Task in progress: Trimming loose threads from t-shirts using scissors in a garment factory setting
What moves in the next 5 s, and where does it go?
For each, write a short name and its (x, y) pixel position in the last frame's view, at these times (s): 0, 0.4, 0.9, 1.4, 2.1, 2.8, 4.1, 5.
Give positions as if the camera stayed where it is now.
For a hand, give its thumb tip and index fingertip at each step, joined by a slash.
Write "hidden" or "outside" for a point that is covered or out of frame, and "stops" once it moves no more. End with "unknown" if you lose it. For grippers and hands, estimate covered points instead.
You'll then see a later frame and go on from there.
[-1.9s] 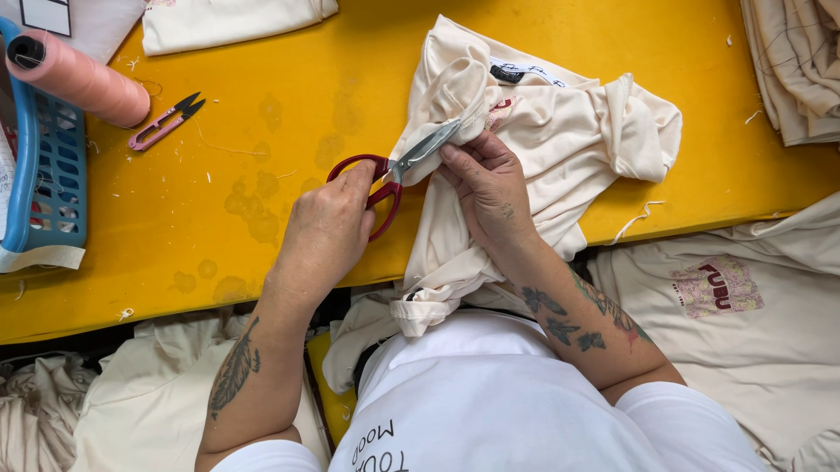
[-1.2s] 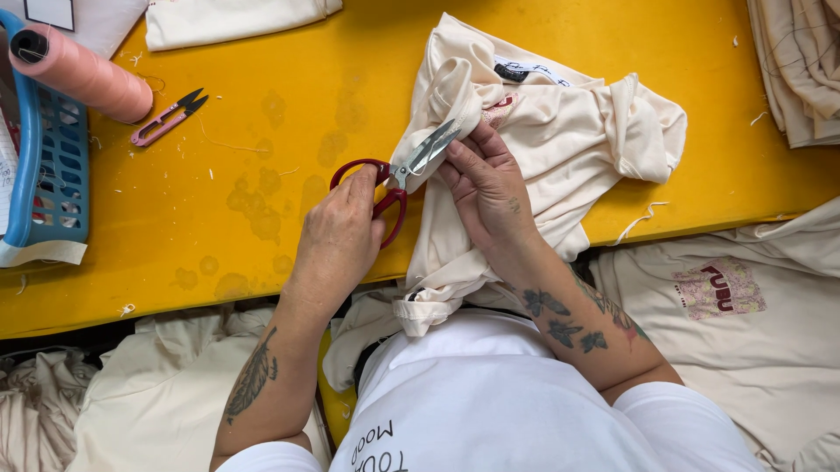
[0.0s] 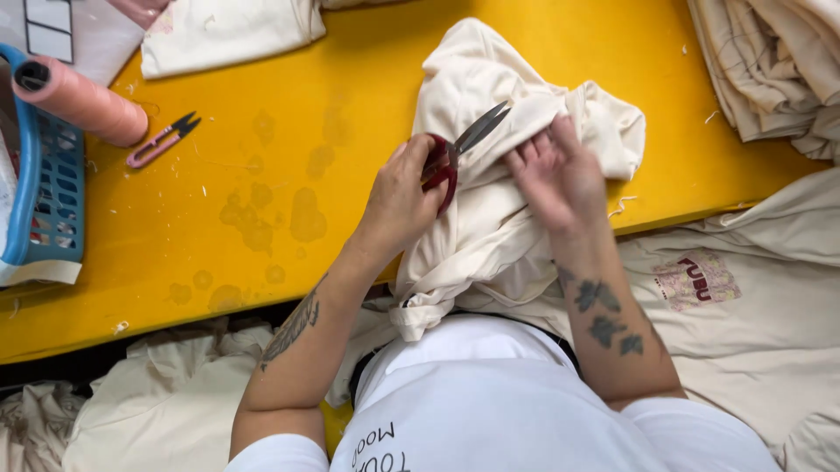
red-handled scissors: (451, 153) (451, 165) (423, 176) (426, 170) (420, 167) (426, 164) (430, 162) (434, 161)
cream FUBU t-shirt: (505, 170) (504, 164) (505, 159) (503, 157) stops
left hand: (443, 182)/(437, 158) (441, 197)/(442, 167) (381, 204)/(400, 168) (385, 197)/(405, 163) (380, 193)/(399, 165) (385, 188)/(402, 164) (392, 192)/(412, 160) (395, 189)/(414, 155)
right hand: (556, 117)/(549, 101) (489, 166)/(496, 146) (489, 164)/(502, 149) (494, 158)/(504, 147) (486, 157)/(500, 147) (505, 144)/(516, 130) (507, 144)/(515, 126) (494, 151)/(504, 139)

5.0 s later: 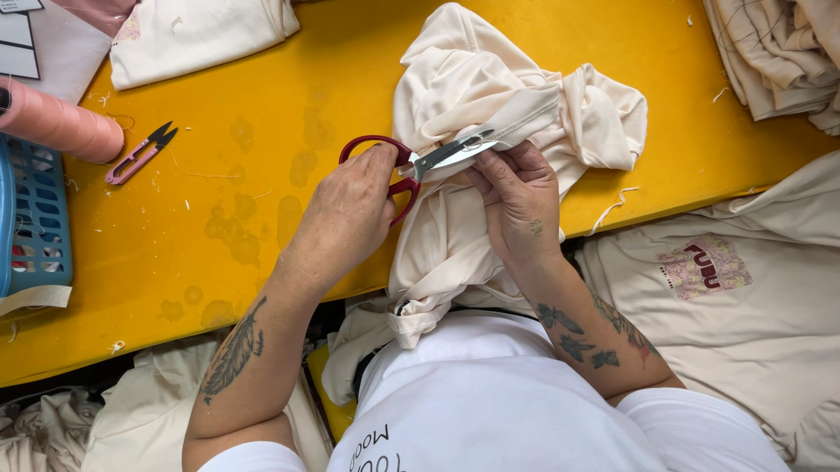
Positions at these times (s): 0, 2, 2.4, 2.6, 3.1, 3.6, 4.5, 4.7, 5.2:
red-handled scissors: (416, 165) hidden (225, 164) stops
cream FUBU t-shirt: (488, 151) hidden (441, 249) (446, 252) (445, 210) (439, 215) stops

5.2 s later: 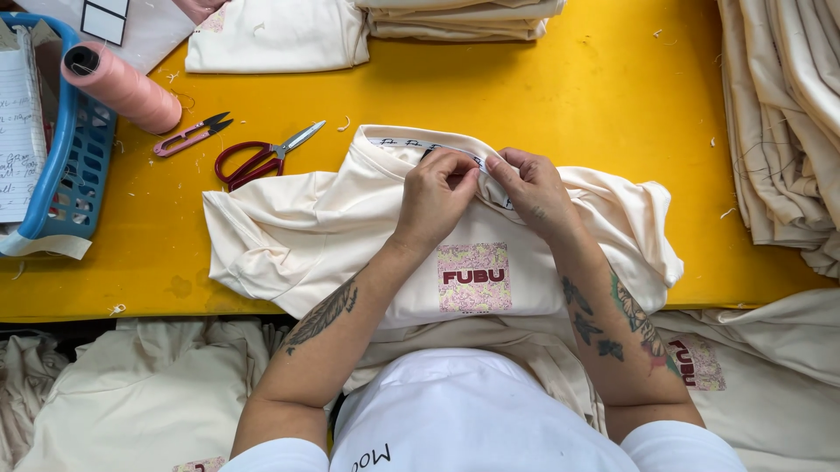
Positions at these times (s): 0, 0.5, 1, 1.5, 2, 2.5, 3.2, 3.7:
cream FUBU t-shirt: (453, 252) (447, 249) (442, 249) (450, 254) (455, 257) (448, 252) (508, 224) (436, 223)
pink thread snips: (192, 135) (192, 135) (203, 124) (440, 192) (472, 189) (253, 111) (205, 126) hidden
left hand: (474, 170)/(474, 169) (418, 154)/(416, 149) (201, 130)/(196, 115) (449, 206)/(455, 159) (476, 197)/(484, 161) (284, 117)/(249, 78) (322, 262)/(308, 250) (414, 112)/(436, 83)
right hand: (490, 152)/(485, 165) (495, 156)/(487, 166) (478, 174)/(479, 187) (497, 181)/(490, 180) (491, 186)/(483, 183) (534, 188)/(528, 173) (682, 175)/(698, 168) (630, 134)/(652, 129)

